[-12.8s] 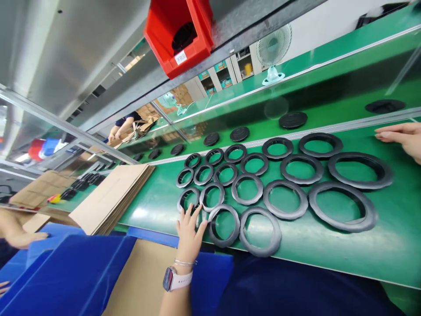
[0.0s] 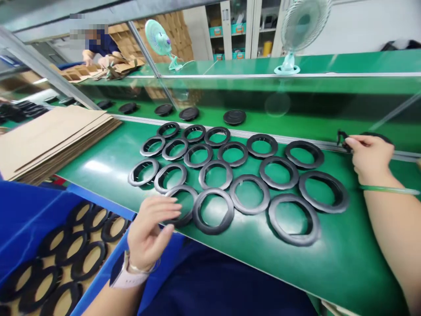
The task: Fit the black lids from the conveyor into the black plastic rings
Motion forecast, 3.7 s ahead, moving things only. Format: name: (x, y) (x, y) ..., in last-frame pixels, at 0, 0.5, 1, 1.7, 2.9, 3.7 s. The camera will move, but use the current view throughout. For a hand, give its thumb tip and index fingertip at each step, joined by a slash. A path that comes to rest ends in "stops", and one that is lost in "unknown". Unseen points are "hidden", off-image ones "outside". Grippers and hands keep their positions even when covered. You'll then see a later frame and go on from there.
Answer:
black plastic ring: (213, 211) (213, 209) (236, 232) (233, 227) (231, 229) (229, 231)
black round lid: (344, 142) (337, 150) (311, 152) (235, 230) (237, 232) (232, 235)
left hand: (176, 219)/(181, 212) (220, 237)/(220, 218) (226, 233)/(235, 227) (237, 254)/(228, 221) (241, 258)/(225, 229) (240, 266)/(220, 223)
right hand: (346, 140)/(349, 135) (343, 149)/(345, 145) (313, 152)/(315, 147) (247, 236)/(242, 237) (242, 236)/(239, 237) (252, 225)/(249, 207)

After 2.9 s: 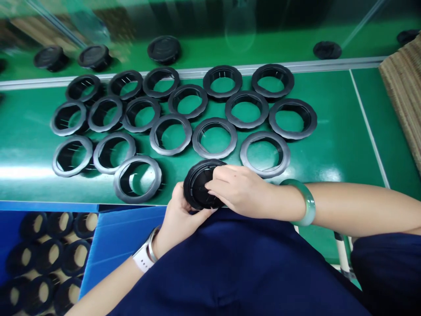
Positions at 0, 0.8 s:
left hand: (217, 207)/(197, 188) (215, 213)/(188, 183)
right hand: (212, 188)/(212, 189) (213, 174)/(207, 156)

